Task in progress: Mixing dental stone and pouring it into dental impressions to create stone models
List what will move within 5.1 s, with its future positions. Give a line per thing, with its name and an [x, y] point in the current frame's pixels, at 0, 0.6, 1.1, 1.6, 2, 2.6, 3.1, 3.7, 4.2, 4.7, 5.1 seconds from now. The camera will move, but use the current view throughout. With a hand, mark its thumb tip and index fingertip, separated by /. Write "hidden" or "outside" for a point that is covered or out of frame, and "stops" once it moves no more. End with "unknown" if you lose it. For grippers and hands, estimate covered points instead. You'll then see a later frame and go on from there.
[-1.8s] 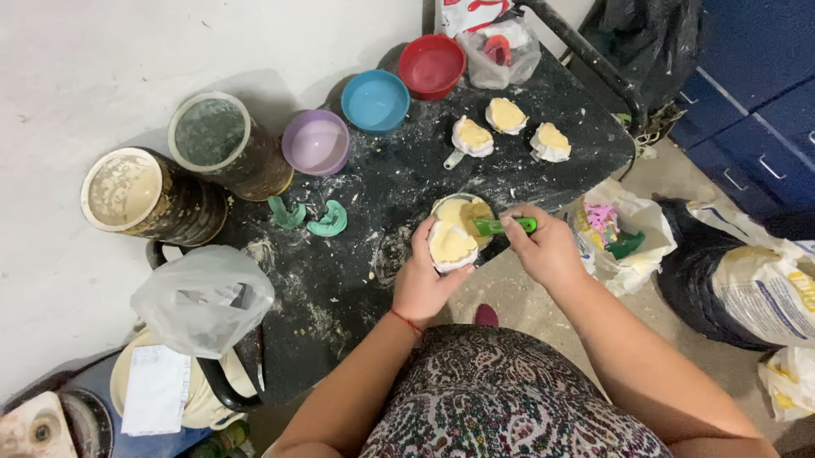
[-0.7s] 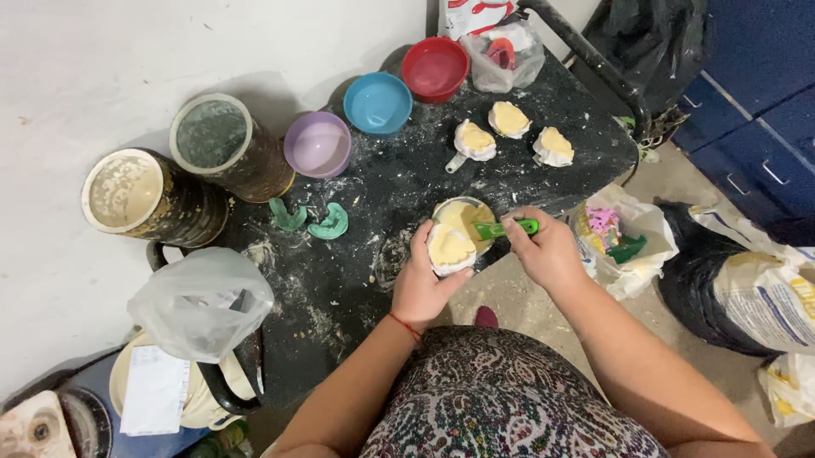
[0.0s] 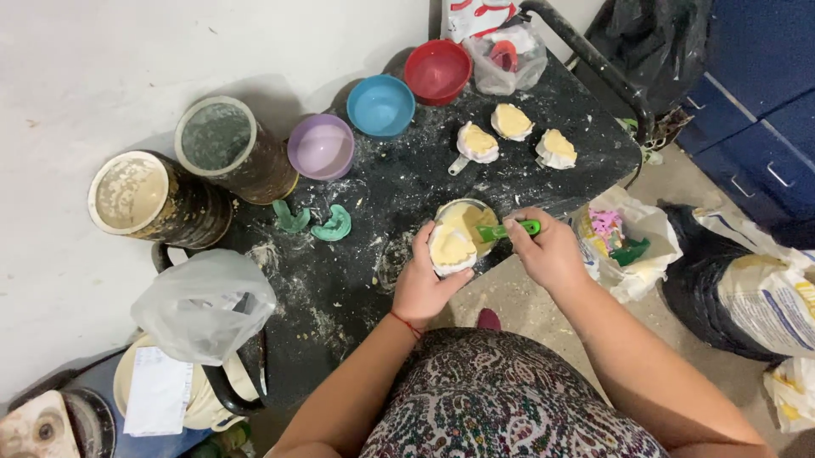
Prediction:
white dental impression filled with yellow stone: [451, 249] [450, 247] [444, 221] [426, 233] [416, 236] [449, 240] [430, 234] [423, 239] [446, 240] [450, 243] [430, 243]
green spatula: [503, 230] [500, 232] [510, 226] [496, 241] [498, 245] [501, 249] [518, 229] [498, 249] [504, 242] [503, 253] [503, 226]
left hand: [475, 272]/[434, 222] [469, 275]/[435, 215] [456, 252]/[434, 185] [450, 251]/[409, 214] [440, 256]/[395, 215] [472, 267]/[428, 209] [454, 260]/[405, 209] [449, 255]/[407, 222] [469, 267]/[422, 211] [472, 271]/[427, 215] [457, 266]/[411, 224]
right hand: [510, 223]/[511, 222] [502, 238]/[505, 228] [512, 231]/[511, 221] [505, 245]/[500, 233] [529, 238]/[519, 237] [521, 264]/[519, 251] [531, 239]/[529, 226] [525, 244]/[518, 241] [529, 259]/[532, 249] [518, 271]/[518, 258] [503, 234]/[502, 224]

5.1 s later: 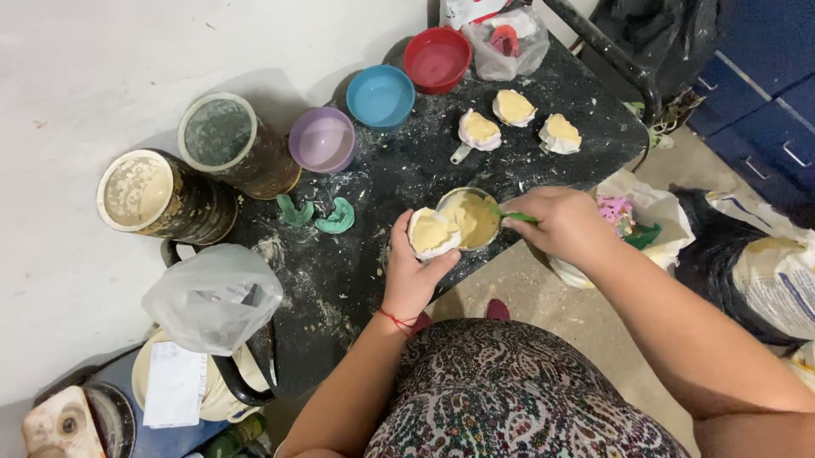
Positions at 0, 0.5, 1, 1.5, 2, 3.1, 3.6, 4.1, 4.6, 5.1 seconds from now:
white dental impression filled with yellow stone: [432, 233] [431, 233] [446, 228] [445, 228] [430, 227] [450, 228] [426, 226] [431, 232] [430, 229] [444, 225]
green spatula: [504, 214] [503, 239] [510, 234] [513, 233] [496, 224] [501, 233] [516, 212] [497, 234] [509, 221] [488, 234]
left hand: [460, 255]/[413, 215] [453, 250]/[412, 216] [470, 256]/[423, 203] [467, 254]/[420, 201] [456, 248]/[409, 210] [474, 255]/[425, 201] [453, 248]/[402, 202] [457, 253]/[410, 214] [456, 252]/[403, 203] [469, 249]/[419, 200]
right hand: [504, 221]/[504, 212] [530, 232]/[526, 231] [527, 250]/[532, 236] [533, 249]/[534, 238] [505, 232]/[502, 229] [518, 253]/[518, 239] [530, 224]/[530, 211] [514, 239]/[516, 229] [542, 224]/[537, 220] [507, 251]/[504, 240]

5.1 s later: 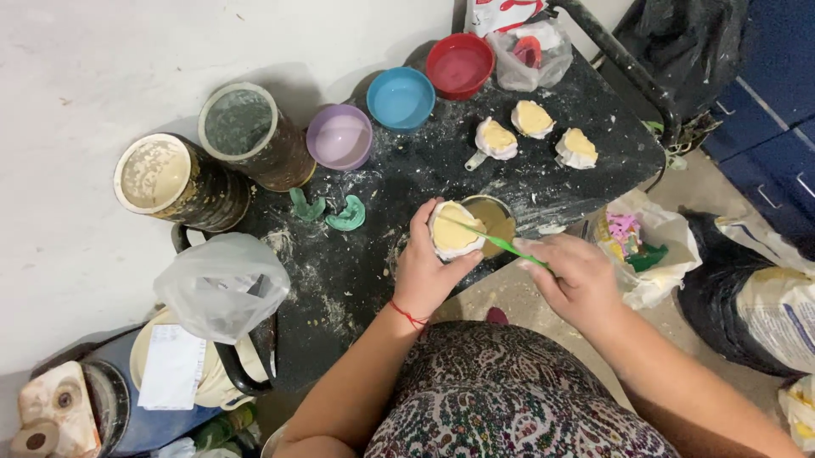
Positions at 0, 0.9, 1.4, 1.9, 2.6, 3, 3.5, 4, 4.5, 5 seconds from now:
white dental impression filled with yellow stone: [456, 230] [439, 225] [449, 239] [433, 236] [454, 233] [449, 233] [428, 226] [436, 233] [444, 232] [452, 228]
green spatula: [499, 243] [537, 228] [511, 237] [515, 244] [512, 245] [523, 251] [517, 232] [510, 249] [507, 246] [490, 256]
left hand: [480, 256]/[432, 203] [461, 251]/[412, 202] [473, 262]/[428, 217] [460, 259]/[411, 214] [481, 256]/[431, 201] [474, 259]/[423, 203] [453, 249]/[401, 205] [460, 254]/[415, 214] [469, 258]/[419, 206] [473, 255]/[426, 203]
right hand: [517, 262]/[514, 251] [553, 245]/[559, 231] [510, 238]/[513, 228] [550, 243]/[546, 243] [533, 266]/[532, 252] [549, 274]/[549, 263] [528, 240]/[527, 233] [529, 252]/[525, 247] [531, 263]/[543, 269] [522, 282]/[512, 272]

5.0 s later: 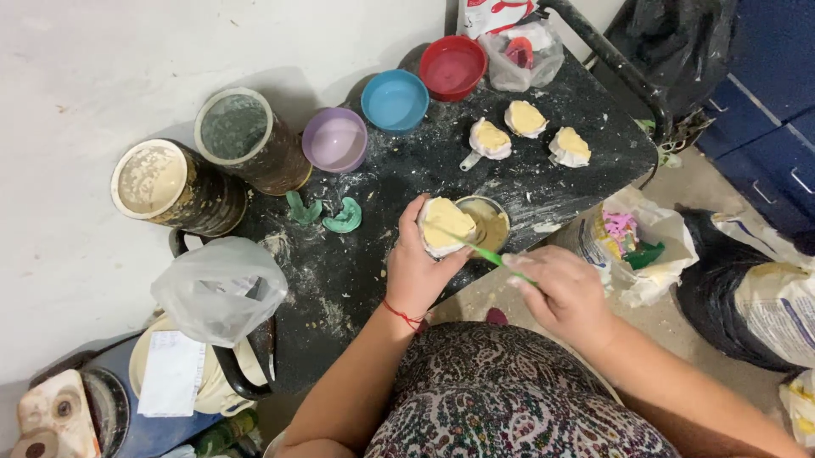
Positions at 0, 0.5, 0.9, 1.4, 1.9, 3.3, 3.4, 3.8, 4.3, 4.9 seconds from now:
white dental impression filled with yellow stone: [446, 226] [443, 225] [429, 224] [435, 239] [425, 235] [442, 226] [433, 220] [425, 165] [442, 146] [446, 150]
green spatula: [484, 253] [494, 245] [524, 226] [501, 239] [513, 245] [519, 218] [528, 216] [505, 233] [512, 233] [519, 239]
left hand: [467, 253]/[420, 202] [468, 251]/[417, 199] [454, 247]/[403, 200] [461, 260]/[416, 218] [453, 258]/[404, 216] [462, 255]/[417, 200] [452, 246]/[407, 195] [445, 184]/[408, 143] [462, 160]/[425, 125] [368, 165]/[381, 153]
right hand: [515, 277]/[505, 268] [524, 274]/[517, 260] [545, 243]/[547, 231] [503, 241]/[503, 231] [542, 243]/[537, 243] [548, 241]/[542, 230] [557, 230]/[551, 219] [511, 246]/[516, 230] [507, 257]/[523, 222] [578, 257]/[570, 227]

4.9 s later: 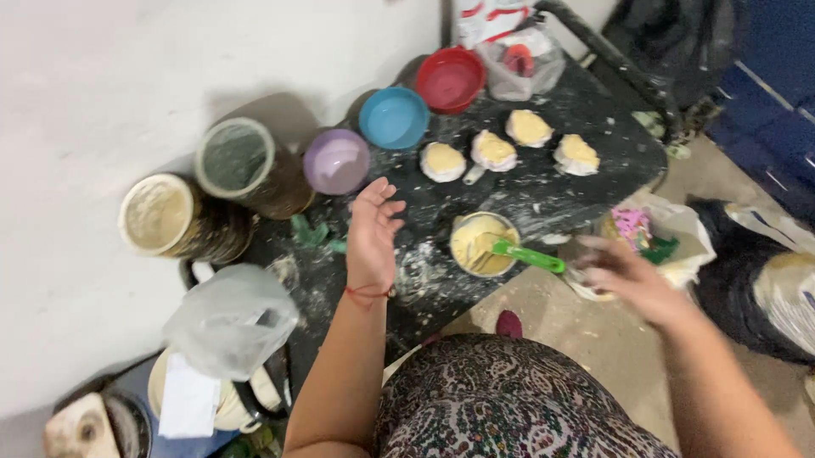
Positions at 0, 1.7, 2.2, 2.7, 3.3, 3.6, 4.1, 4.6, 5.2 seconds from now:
green dental impression, U-shaped: [308, 232] [308, 232] [308, 232] [308, 232] [308, 232] [308, 232] [308, 248] [300, 361] [300, 361]
green dental impression, full arch: [339, 246] [339, 246] [339, 246] [339, 246] [350, 248] [369, 237] [397, 221] stops
small translucent plastic bottle: hidden hidden hidden hidden hidden hidden outside [285, 403] [267, 447]
left hand: [371, 197]/[383, 181] outside outside unknown
right hand: [590, 274]/[580, 241] [246, 452]/outside unknown

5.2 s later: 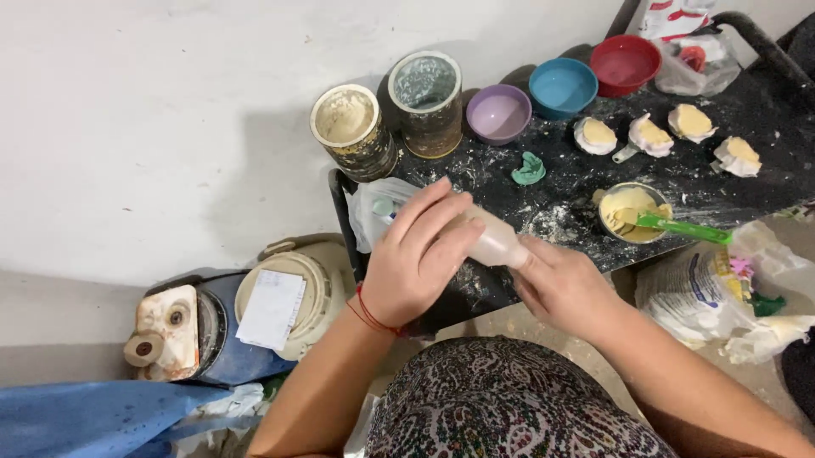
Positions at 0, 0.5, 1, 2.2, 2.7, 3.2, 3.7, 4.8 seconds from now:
small translucent plastic bottle: [485, 238] [493, 254] [487, 256] [432, 290] [428, 296] [439, 299] [369, 382] hidden
left hand: [474, 233]/[488, 223] [467, 273]/[525, 279] [467, 247]/[487, 230] [447, 304]/[425, 269] [439, 307]/[422, 274] [450, 312]/[430, 279] [390, 393]/[357, 375] unknown
right hand: [518, 271]/[503, 249] [519, 274]/[500, 250] [512, 281]/[504, 266] [441, 203]/[449, 177] [439, 216]/[448, 191] [435, 206]/[436, 176] [407, 279]/[435, 286] [312, 413]/[291, 420]

